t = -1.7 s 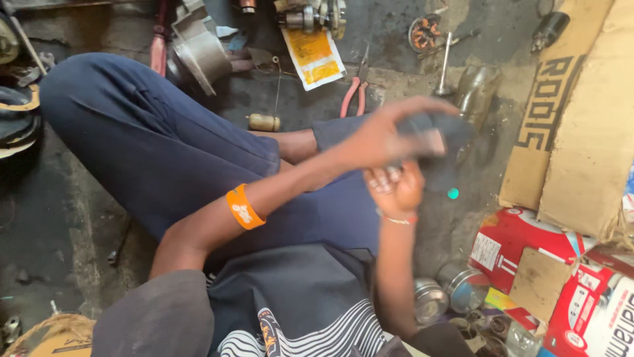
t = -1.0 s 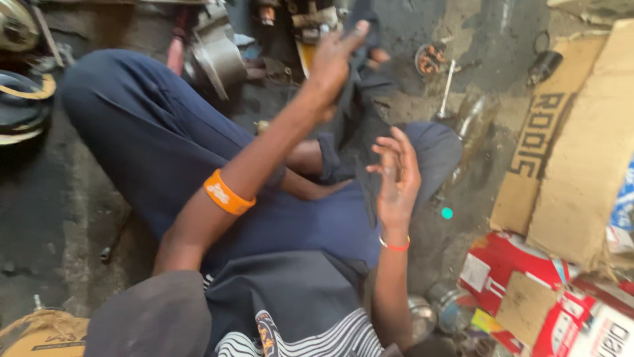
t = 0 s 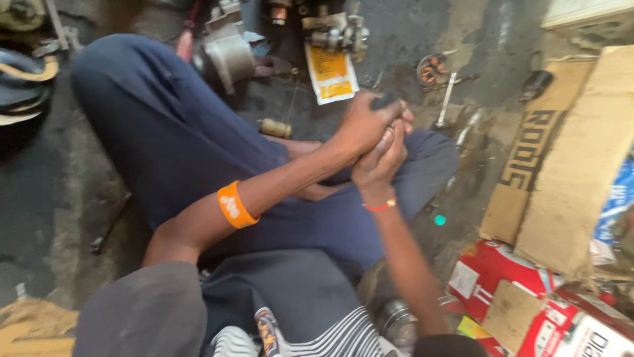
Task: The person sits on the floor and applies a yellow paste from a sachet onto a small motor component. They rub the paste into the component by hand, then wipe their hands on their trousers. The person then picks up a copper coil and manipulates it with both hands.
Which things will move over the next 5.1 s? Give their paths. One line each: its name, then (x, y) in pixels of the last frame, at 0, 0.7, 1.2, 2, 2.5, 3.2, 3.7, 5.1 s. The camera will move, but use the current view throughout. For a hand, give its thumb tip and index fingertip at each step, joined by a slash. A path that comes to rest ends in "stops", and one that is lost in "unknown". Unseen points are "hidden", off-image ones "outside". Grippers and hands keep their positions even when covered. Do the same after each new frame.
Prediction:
dark grey cloth rag: (383, 105) (429, 208) (417, 225) stops
starter drive gear assembly: (339, 38) (339, 38) (349, 35) (344, 19) (340, 22) (342, 23) (401, 40) (387, 61)
left hand: (396, 103)/(389, 109) (386, 96)/(377, 90) (325, 48)/(335, 11) (332, 68)/(322, 33) (334, 66)/(319, 31) (335, 70)/(322, 32) (377, 78)/(368, 44) (342, 106)/(331, 69)
right hand: (388, 132)/(393, 116) (482, 217)/(486, 214) (394, 80)/(390, 63) (365, 67)/(350, 48) (371, 66)/(364, 31) (414, 249)/(417, 247) (421, 212)/(425, 206) (356, 107)/(361, 55)

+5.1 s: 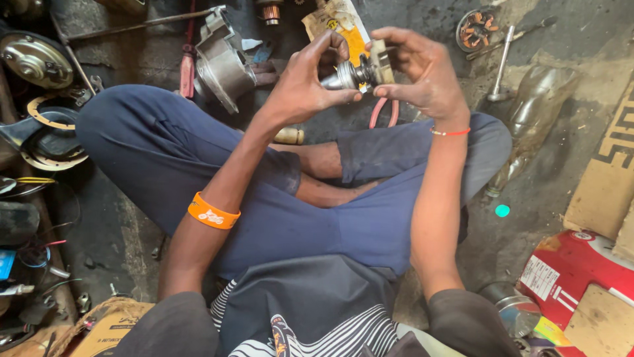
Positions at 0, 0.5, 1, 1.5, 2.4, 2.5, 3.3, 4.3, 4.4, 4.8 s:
starter drive gear assembly: (359, 71) (363, 65) (353, 63) (359, 57) (353, 59) (354, 58) (334, 50) (264, 29) (255, 27) (212, 14)
left hand: (359, 98)/(341, 58) (360, 91)/(342, 52) (356, 83)/(340, 46) (354, 80)/(337, 39) (353, 84)/(336, 43) (356, 79)/(338, 42) (346, 60)/(317, 29) unknown
right hand: (375, 97)/(376, 33) (381, 88)/(387, 27) (373, 88)/(374, 29) (382, 79)/(386, 16) (367, 83)/(379, 18) (367, 84)/(379, 19) (375, 46)/(383, 3) (400, 55)/(401, 51) (440, 66)/(447, 53) (423, 227)/(439, 213)

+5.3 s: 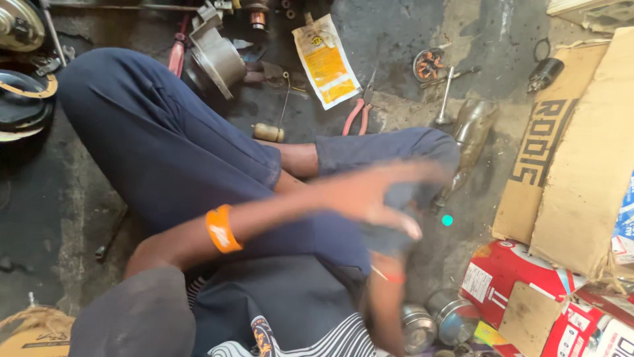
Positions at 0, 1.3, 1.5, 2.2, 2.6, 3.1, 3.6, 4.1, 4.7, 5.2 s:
dark grey cloth rag: (391, 223) (425, 149) (420, 148) (402, 121) (312, 105) (373, 101) (379, 134) (365, 117) (320, 172) hidden
left hand: (404, 197)/(417, 166) (360, 134)/(367, 135) (382, 122)/(397, 117) (375, 168)/(388, 167) (352, 108)/(373, 109) (356, 143)/(356, 101) (383, 147)/(374, 141) (347, 89)/(348, 92) (352, 106)/(360, 103) (370, 160)/(373, 149)
right hand: (379, 203)/(403, 185) (491, 150)/(480, 127) (478, 146)/(473, 122) (467, 79)/(485, 57) (389, 112)/(385, 75) (390, 165)/(363, 131) (371, 148)/(351, 135) (347, 135)/(362, 130) (347, 124)/(342, 111) (558, 53)/(590, 55)

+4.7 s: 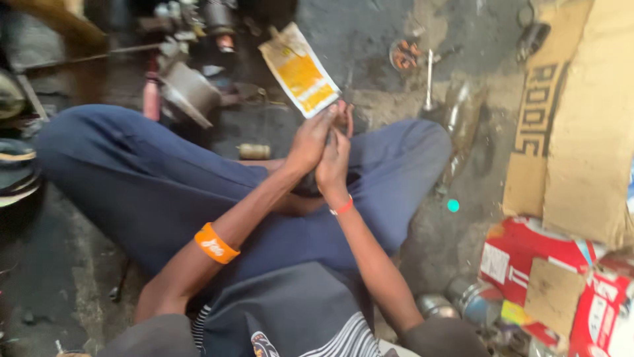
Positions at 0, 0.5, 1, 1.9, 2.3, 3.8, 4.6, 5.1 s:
dark grey cloth rag: (311, 180) hidden hidden (314, 164) (332, 161) (293, 171) (296, 163) (311, 159)
black cylindrical solenoid: (532, 40) (525, 40) (521, 40) (312, 86) (331, 101) (286, 88) (239, 65) (239, 65)
left hand: (333, 109)/(343, 102) (358, 162)/(360, 149) (339, 154)/(342, 151) (312, 66)/(323, 61) (319, 83)/(330, 84) (291, 89)/(279, 62) (318, 117)/(330, 116) (309, 100)/(310, 106)
right hand: (329, 129)/(324, 116) (541, 14)/(576, 10) (494, 43)/(542, 21) (309, 88)/(313, 72) (345, 65)/(328, 83) (320, 107)/(293, 84) (306, 140)/(299, 136) (322, 171)/(320, 165)

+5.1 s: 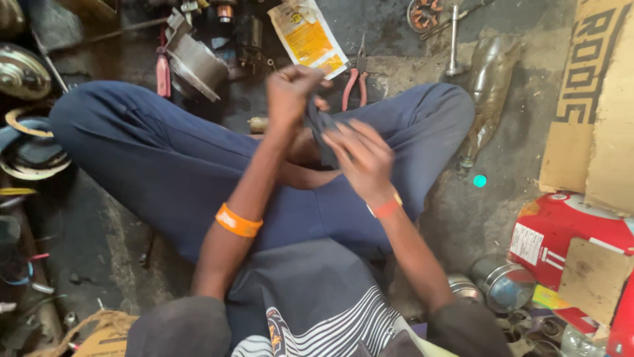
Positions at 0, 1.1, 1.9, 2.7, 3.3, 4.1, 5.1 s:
yellow and white grease sachet: (308, 39) (308, 39) (308, 39) outside (363, 21) stops
round brush holder with copper coils: (425, 14) (426, 14) (296, 87) (294, 87) (299, 74) (309, 78) (317, 79)
left hand: (322, 70)/(323, 76) (356, 152)/(348, 146) (279, 47)/(316, 66) (273, 47)/(301, 74) (292, 75)/(302, 43) (308, 96)/(314, 46) (310, 90)/(312, 49)
right hand: (332, 142)/(330, 136) (430, 29)/(447, 16) (332, 47)/(347, 3) outside (317, 71)/(317, 56) (334, 81)/(333, 53) (342, 75)/(339, 52)

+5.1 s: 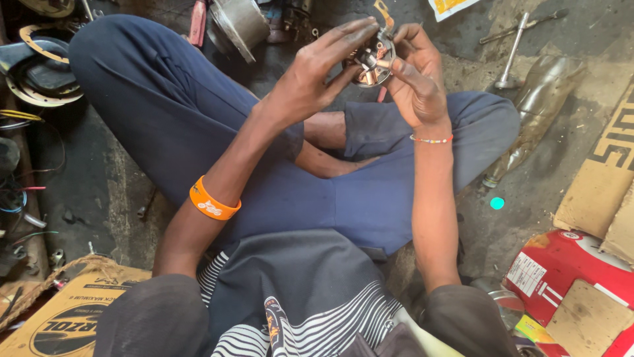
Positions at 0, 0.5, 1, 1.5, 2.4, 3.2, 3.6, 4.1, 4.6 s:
round brush holder with copper coils: (369, 60) (370, 65) (368, 67) (363, 72) (358, 63) (360, 84) (359, 70) (352, 55) (351, 60)
left hand: (355, 71)/(372, 26) (349, 69)/(377, 31) (346, 70)/(372, 30) (349, 72)/(367, 32) (351, 59)/(353, 34) (355, 75)/(359, 44) (352, 74)/(353, 47) (328, 65)/(321, 41) (327, 69)/(321, 58)
right hand: (397, 62)/(397, 36) (387, 75)/(394, 45) (371, 90)/(380, 59) (364, 93)/(370, 41) (364, 87)/(373, 37) (366, 67)/(358, 60) (368, 56)/(366, 50) (370, 62)/(378, 50) (368, 78)/(368, 58)

